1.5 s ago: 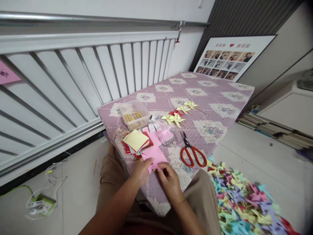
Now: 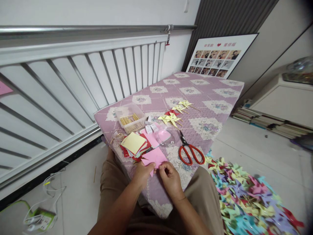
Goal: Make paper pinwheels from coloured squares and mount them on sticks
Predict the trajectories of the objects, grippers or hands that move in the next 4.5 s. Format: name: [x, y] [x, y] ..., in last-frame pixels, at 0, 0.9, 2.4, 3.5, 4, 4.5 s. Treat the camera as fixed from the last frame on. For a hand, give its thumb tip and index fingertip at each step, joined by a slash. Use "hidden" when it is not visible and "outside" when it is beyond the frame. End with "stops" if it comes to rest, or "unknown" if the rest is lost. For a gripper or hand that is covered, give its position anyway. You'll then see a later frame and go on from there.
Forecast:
pink paper pinwheel: [154, 159] [154, 163] [164, 164] [164, 164] [153, 159] [153, 161]
right hand: [160, 166]/[160, 172] [168, 161]/[167, 159] [164, 164]/[167, 159] [165, 165]/[167, 159] [163, 169]/[165, 164] [157, 173]/[157, 168]

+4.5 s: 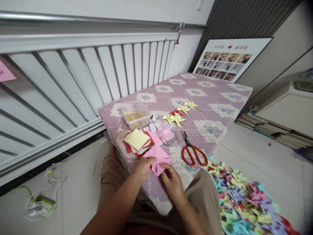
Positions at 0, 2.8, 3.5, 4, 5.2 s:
pink paper pinwheel: [157, 159] [163, 172] [167, 163] [166, 164] [155, 162]
right hand: [160, 170]/[160, 166] [160, 172]/[157, 167] [167, 164]/[165, 160] [165, 164]/[163, 160] [159, 174]/[157, 167]

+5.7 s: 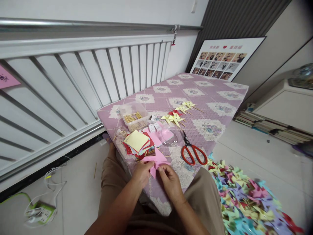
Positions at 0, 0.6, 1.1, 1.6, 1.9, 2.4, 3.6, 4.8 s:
pink paper pinwheel: [156, 162] [155, 162] [155, 162] [159, 169] [160, 172] stops
left hand: [157, 162]/[156, 159] [159, 163]/[158, 158] [157, 162]/[156, 160] [159, 168]/[157, 167] [160, 171]/[159, 171] [159, 173]/[162, 172] [159, 173]/[162, 171] [159, 171]/[161, 170]
right hand: [159, 167]/[158, 171] [159, 164]/[159, 169] [164, 164]/[163, 167] [173, 169]/[173, 169] [171, 179]/[167, 176] [167, 175]/[166, 179] [162, 171]/[165, 174] [163, 171]/[161, 159]

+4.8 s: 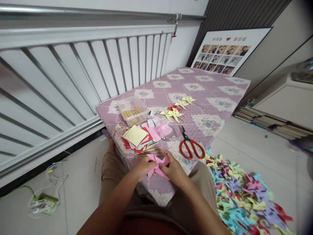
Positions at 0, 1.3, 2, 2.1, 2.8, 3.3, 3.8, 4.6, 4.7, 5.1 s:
pink paper pinwheel: [158, 165] [158, 163] [156, 158] stops
left hand: [157, 164]/[160, 163] [157, 161]/[157, 164] [156, 159]/[152, 163] [155, 159]/[152, 164] [154, 159]/[155, 162] [154, 159]/[157, 160] stops
right hand: [161, 164]/[160, 153] [174, 153]/[172, 152] [176, 129]/[174, 130] [175, 128]/[173, 130] [164, 137]/[165, 136] [166, 135]/[166, 133] [165, 136]/[166, 134] [164, 138]/[166, 136] [164, 137]/[165, 136] [166, 138]/[167, 137]

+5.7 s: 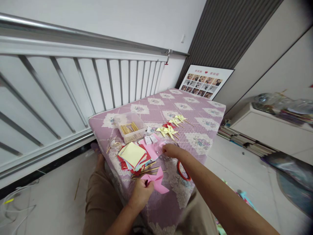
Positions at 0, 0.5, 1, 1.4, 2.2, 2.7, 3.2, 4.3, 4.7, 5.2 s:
left hand: [153, 182]/[156, 182] [152, 182]/[155, 183] [152, 182]/[154, 184] [152, 182]/[153, 186] stops
right hand: [162, 155]/[163, 153] [163, 156]/[162, 153] [161, 154]/[160, 150] [169, 145]/[166, 144] [174, 175]/[172, 179] [172, 177]/[168, 178] [171, 180]/[169, 182] [157, 182]/[155, 184] stops

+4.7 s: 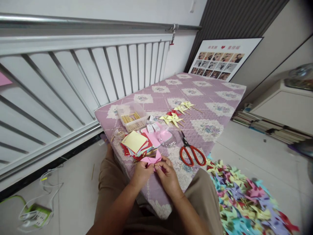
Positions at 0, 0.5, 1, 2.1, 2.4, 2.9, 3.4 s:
right hand: [156, 166]/[155, 168] [156, 166]/[156, 168] [156, 166]/[159, 154] [156, 166]/[156, 168] [156, 166]/[155, 169] [155, 165]/[153, 165] [155, 164]/[153, 165]

